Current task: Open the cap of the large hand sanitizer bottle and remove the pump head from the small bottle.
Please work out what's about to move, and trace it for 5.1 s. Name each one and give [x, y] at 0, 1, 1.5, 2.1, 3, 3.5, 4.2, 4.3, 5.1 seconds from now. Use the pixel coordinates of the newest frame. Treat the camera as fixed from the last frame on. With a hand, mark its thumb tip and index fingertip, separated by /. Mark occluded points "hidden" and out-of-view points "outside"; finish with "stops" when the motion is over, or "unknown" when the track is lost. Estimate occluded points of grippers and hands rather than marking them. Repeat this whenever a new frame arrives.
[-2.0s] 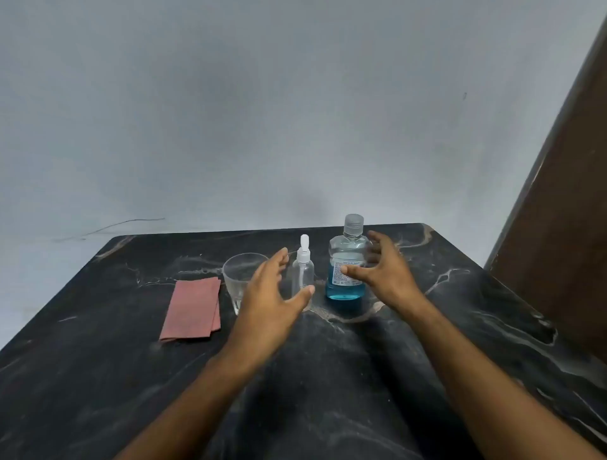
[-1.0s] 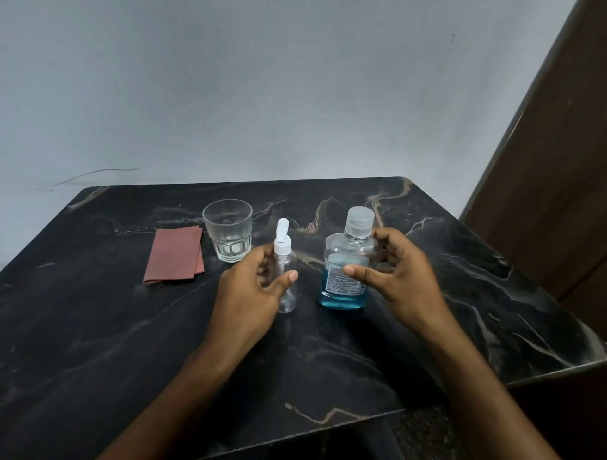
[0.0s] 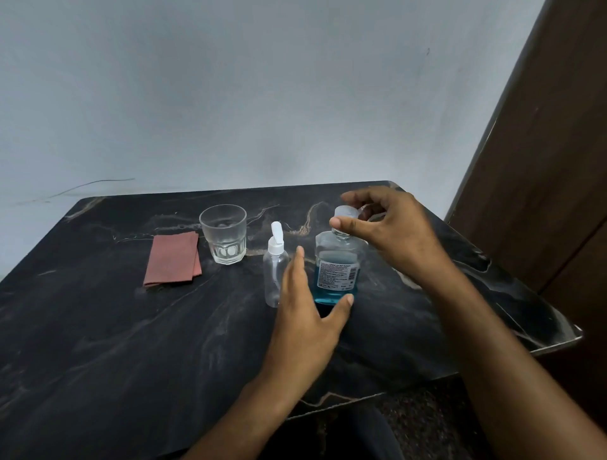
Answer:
translucent screw cap: [346, 217] [346, 216] [350, 209] [353, 186] [376, 279] [374, 288] stops
white pump head with tube: [276, 239] [276, 239] [276, 239] [276, 239] [276, 239] [276, 239] [280, 236] [276, 234] [273, 218]
left hand: [350, 295]/[301, 242] [331, 261]/[322, 240] [330, 261]/[323, 240] [329, 263]/[325, 238] [281, 278]/[281, 273] [290, 282]/[254, 248] [296, 282]/[278, 275] [296, 280]/[278, 271] [284, 281]/[272, 274]
right hand: [329, 220]/[341, 199] [340, 221]/[338, 194] [348, 209]/[341, 184] [352, 180]/[343, 165] [370, 287]/[376, 269] [389, 272]/[388, 242] [258, 247]/[283, 250] [263, 248]/[275, 248] [267, 232]/[275, 220]

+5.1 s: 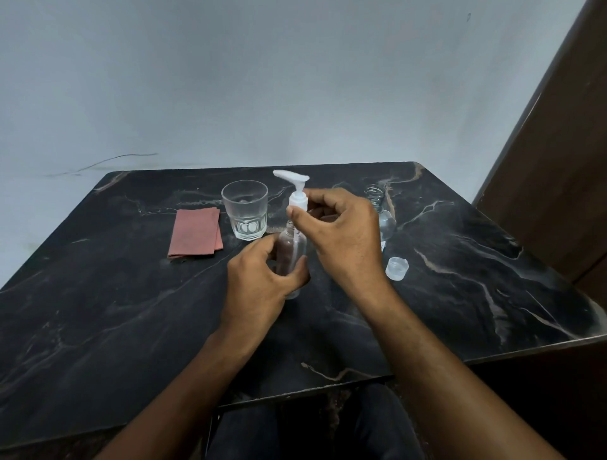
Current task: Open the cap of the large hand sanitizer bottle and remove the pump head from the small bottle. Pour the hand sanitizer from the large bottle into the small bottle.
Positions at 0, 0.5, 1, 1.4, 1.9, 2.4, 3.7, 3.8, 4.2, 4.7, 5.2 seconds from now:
large clear bottle of blue sanitizer: [383, 228] [383, 228] [383, 228] [383, 228] [383, 228] [361, 243] [395, 206] stops
small clear plastic bottle: [290, 258] [247, 251] [249, 245] [247, 245] [287, 251] [298, 260] [314, 251] [315, 251] [319, 248] stops
white pump head with tube: [298, 192] [283, 170] [271, 265] [249, 260] stops
left hand: [306, 257]/[293, 250] [259, 244]/[256, 239] [260, 238]/[252, 223] [261, 239]/[251, 221] [306, 253]/[291, 221] [316, 262]/[303, 236] [332, 252]/[319, 227] [334, 253]/[321, 226] [343, 249]/[325, 216] stops
right hand: [291, 206]/[299, 195] [291, 183]/[290, 157] [283, 265]/[274, 256] [299, 265]/[287, 258] [348, 234]/[396, 190] [350, 244]/[362, 219] [375, 224]/[391, 182] [378, 225]/[392, 183] [377, 232]/[386, 191] [377, 235]/[383, 194] [381, 230]/[385, 192]

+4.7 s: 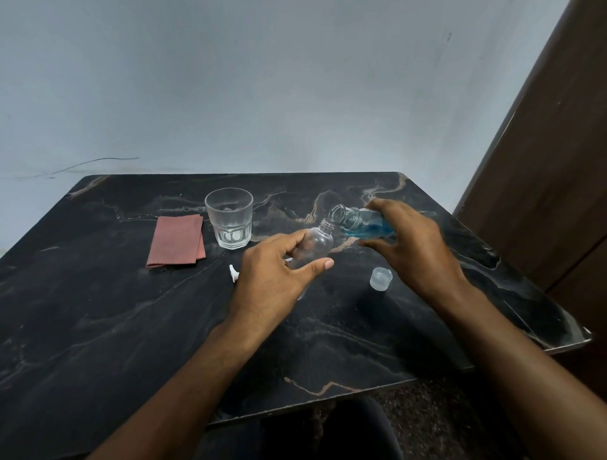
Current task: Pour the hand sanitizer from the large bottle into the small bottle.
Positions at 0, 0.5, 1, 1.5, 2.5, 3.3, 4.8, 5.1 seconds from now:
right hand: [362, 245]/[368, 206] [366, 241]/[369, 203] [368, 239]/[369, 204] [369, 239]/[368, 203] [373, 235]/[369, 200] [373, 233]/[368, 200] stops

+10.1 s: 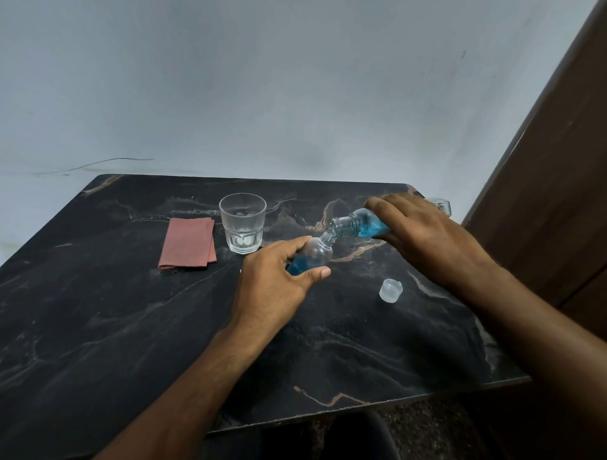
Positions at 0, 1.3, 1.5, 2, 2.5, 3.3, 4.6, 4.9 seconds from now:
large clear bottle of blue sanitizer: [387, 218] [388, 215] [389, 215] [389, 215] [389, 216] [390, 220] [362, 264] [356, 268]
small clear plastic bottle: [301, 264] [300, 264] [300, 263] [300, 264] [300, 265] [305, 264] [290, 277] [292, 279]
left hand: [330, 270]/[315, 234] [329, 269]/[314, 233] [330, 268]/[314, 232] [330, 270]/[314, 233] [329, 271]/[313, 235] [333, 268]/[318, 233] [304, 276]/[289, 252] [307, 280]/[291, 255]
right hand: [385, 235]/[372, 203] [387, 227]/[371, 200] [386, 229]/[370, 199] [388, 229]/[369, 200] [391, 228]/[371, 201] [381, 234]/[374, 203] [350, 256]/[369, 233] [343, 264]/[363, 240]

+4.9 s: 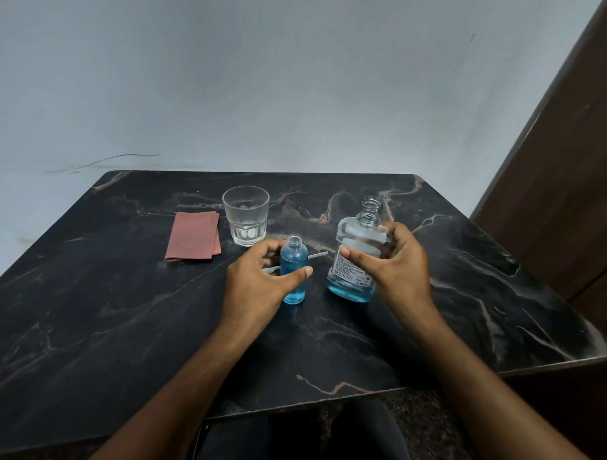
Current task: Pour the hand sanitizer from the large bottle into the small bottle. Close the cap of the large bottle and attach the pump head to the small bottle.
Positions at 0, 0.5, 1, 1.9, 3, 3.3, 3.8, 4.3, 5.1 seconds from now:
large clear bottle of blue sanitizer: [358, 258] [358, 261] [363, 261] [360, 260] [359, 261] [359, 261] [358, 261] [355, 266] [402, 249]
translucent screw cap: [393, 282] [396, 282] [399, 282] [407, 207] [385, 208] [383, 208] [382, 208] [377, 214] [430, 200]
small clear plastic bottle: [294, 270] [296, 272] [311, 289] stops
left hand: [309, 271]/[293, 247] [314, 283]/[290, 237] [377, 243]/[356, 194] [375, 247]/[359, 216] [376, 245]/[357, 219] [376, 247]/[356, 224] [376, 248]/[355, 218] [356, 249]/[350, 192] [342, 214]/[345, 197]
right hand: [345, 254]/[365, 230] [340, 275]/[367, 224] [394, 288]/[399, 260] [386, 225]/[381, 175] [375, 217]/[360, 188] [355, 220]/[363, 201] [362, 229]/[365, 197] [361, 249]/[359, 227] [404, 227]/[416, 199]

